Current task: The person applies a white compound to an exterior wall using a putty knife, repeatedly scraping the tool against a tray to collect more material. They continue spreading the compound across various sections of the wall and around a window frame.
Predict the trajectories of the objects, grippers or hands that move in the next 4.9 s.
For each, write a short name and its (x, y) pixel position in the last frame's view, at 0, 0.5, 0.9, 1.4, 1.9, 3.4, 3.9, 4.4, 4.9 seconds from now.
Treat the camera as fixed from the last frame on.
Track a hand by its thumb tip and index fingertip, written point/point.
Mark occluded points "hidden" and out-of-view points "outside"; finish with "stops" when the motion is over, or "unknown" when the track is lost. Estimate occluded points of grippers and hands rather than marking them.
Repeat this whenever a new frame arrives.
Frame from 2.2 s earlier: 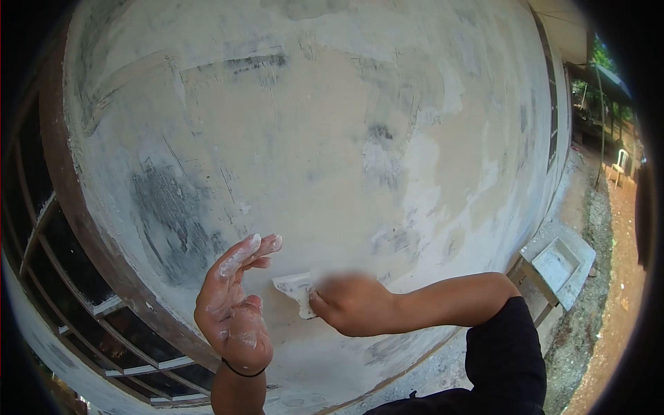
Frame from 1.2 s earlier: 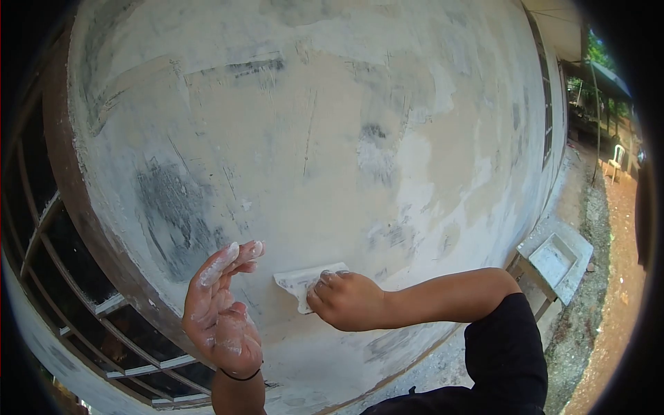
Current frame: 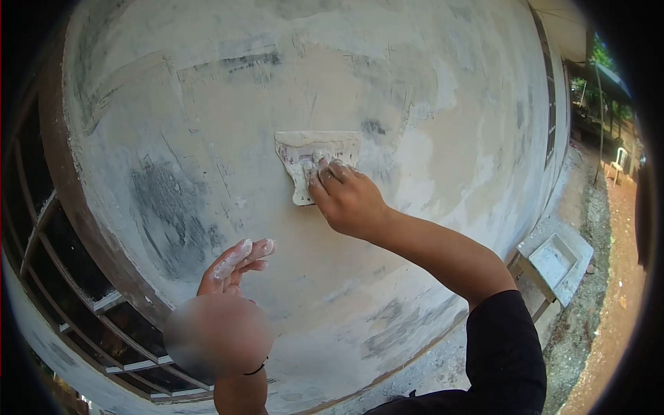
wide putty knife coated in white compound: (312, 158) (322, 269) (306, 181) (319, 64) (306, 105) (304, 13) (308, 187) (307, 106) (301, 15)
left hand: (247, 311)/(238, 240) (225, 341)/(214, 269) (225, 323)/(215, 257) (230, 323)/(217, 252) unknown
right hand: (324, 196)/(317, 175) (349, 275)/(338, 264) (327, 163)/(308, 158) (346, 45)/(328, 27) (323, 138)/(316, 127) (341, 6)/(334, 4) (326, 214)/(313, 205) (331, 86)/(314, 75) (337, 24)/(323, 13)

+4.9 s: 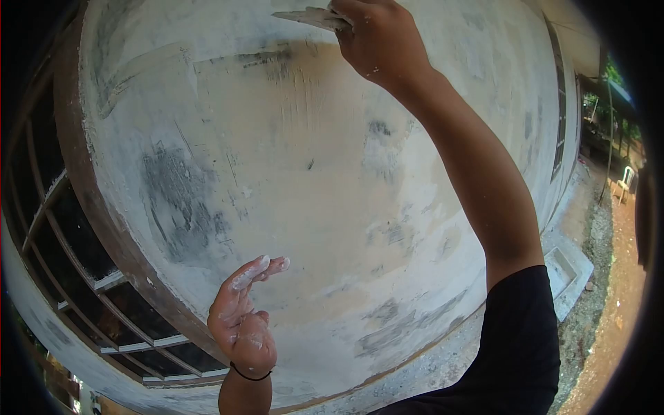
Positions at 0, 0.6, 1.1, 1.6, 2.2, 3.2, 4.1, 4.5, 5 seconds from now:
wide putty knife coated in white compound: (314, 18) (365, 262) (562, 283) (568, 270) (565, 264) stops
left hand: (259, 317)/(257, 258) (394, 308)/(406, 255) (546, 266)/(554, 257) (547, 250)/(550, 250) (560, 254)/(560, 256) stops
right hand: (348, 28)/(335, 17) (380, 291)/(377, 280) (568, 284)/(566, 284) (570, 272)/(571, 271) (565, 268)/(566, 264) (565, 269)/(565, 266) (568, 265)/(567, 264) stops

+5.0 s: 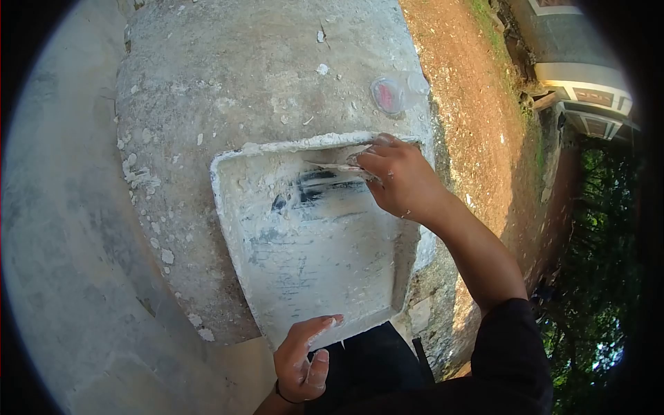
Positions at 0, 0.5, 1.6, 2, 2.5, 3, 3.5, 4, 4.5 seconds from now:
wide putty knife coated in white compound: (340, 167) hidden (506, 316) hidden hidden hidden outside outside outside
left hand: (323, 349)/(327, 321) (323, 350)/(328, 324) outside unknown

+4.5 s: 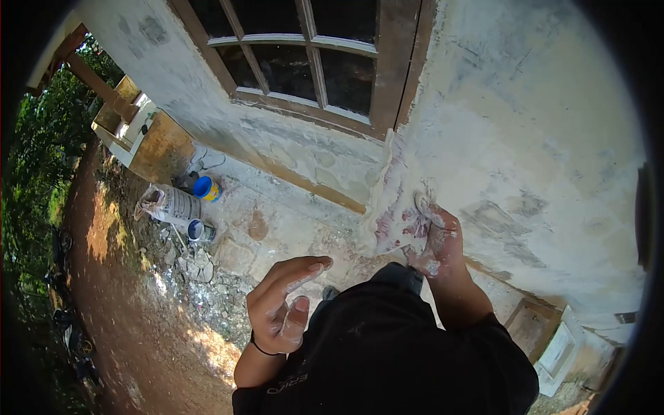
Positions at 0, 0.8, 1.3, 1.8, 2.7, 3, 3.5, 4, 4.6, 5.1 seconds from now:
wide putty knife coated in white compound: (397, 203) (251, 130) (229, 157) (250, 189) (269, 126) (259, 136) (296, 150) (265, 136) (301, 138) (279, 138)
left hand: (306, 296)/(315, 265) (145, 162)/(154, 154) (156, 134)/(165, 131) (200, 164)/(211, 164) (226, 149)/(233, 152) (225, 152)/(232, 156) (230, 153)/(235, 158) (232, 155)/(238, 161) (231, 154)/(239, 158) (258, 145)/(267, 146)
right hand: (429, 200)/(404, 189) (261, 129)/(259, 126) (227, 167)/(233, 161) (248, 197)/(254, 195) (258, 132)/(266, 129) (251, 147)/(258, 141) (287, 160)/(292, 153) (257, 147)/(263, 142) (287, 145)/(293, 142) (272, 149)/(276, 145)

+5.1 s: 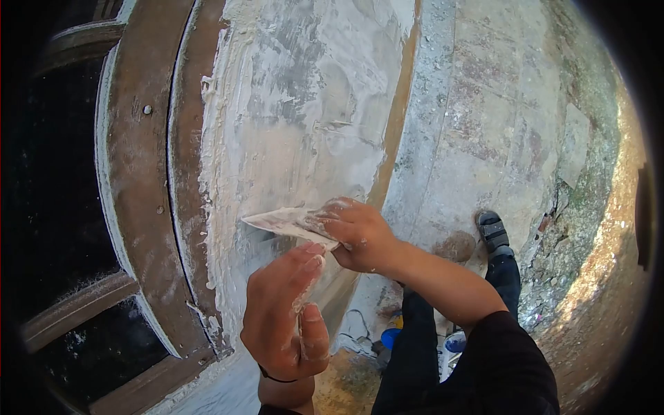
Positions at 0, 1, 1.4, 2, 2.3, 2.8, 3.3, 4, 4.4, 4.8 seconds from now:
wide putty knife coated in white compound: (289, 223) (286, 257) (289, 182) (291, 73) (285, 133) (298, 160) (344, 25) (298, 155) (315, 20) (311, 74)
left hand: (309, 303)/(310, 259) (243, 252)/(235, 190) (232, 258)/(228, 204) (225, 210)/(219, 145) (251, 203)/(255, 147) (246, 171)/(262, 123) (229, 148)/(241, 87) (246, 151)/(257, 86) (224, 117)/(241, 65) (237, 85)/(252, 47)
right hand: (329, 241)/(313, 228) (313, 287)/(299, 267) (319, 183)/(320, 176) (306, 123)/(300, 91) (306, 178)/(296, 146) (328, 159)/(322, 147) (371, 31)/(363, 19) (331, 169)/(334, 162) (346, 26)/(347, 19) (330, 118)/(322, 86)

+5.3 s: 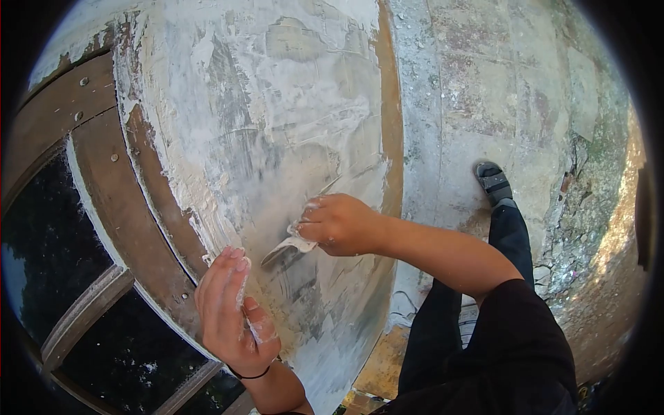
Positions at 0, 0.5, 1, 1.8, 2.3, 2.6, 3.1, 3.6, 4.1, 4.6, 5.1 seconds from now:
wide putty knife coated in white compound: (288, 246) (252, 84) (254, 160) (237, 110) (237, 43) (236, 51) (263, 161) (226, 41) (264, 185) (245, 19) (265, 201)
left hand: (246, 301)/(237, 260) (242, 307)/(232, 265) (249, 304)/(235, 249) (224, 303)/(203, 234) (224, 309)/(208, 223) (234, 316)/(216, 236) (239, 295)/(219, 209) (208, 293)/(187, 205) (231, 264)/(216, 185) (201, 279)/(181, 187) (216, 263)/(193, 188)
right hand: (313, 235)/(311, 235) (286, 95)/(286, 91) (281, 207)/(268, 182) (260, 83)/(248, 74) (274, 29)/(266, 20) (274, 71)/(264, 59) (308, 170)/(286, 158) (267, 55)/(262, 48) (301, 212)/(285, 193) (287, 20)/(275, 13) (301, 229)/(285, 210)

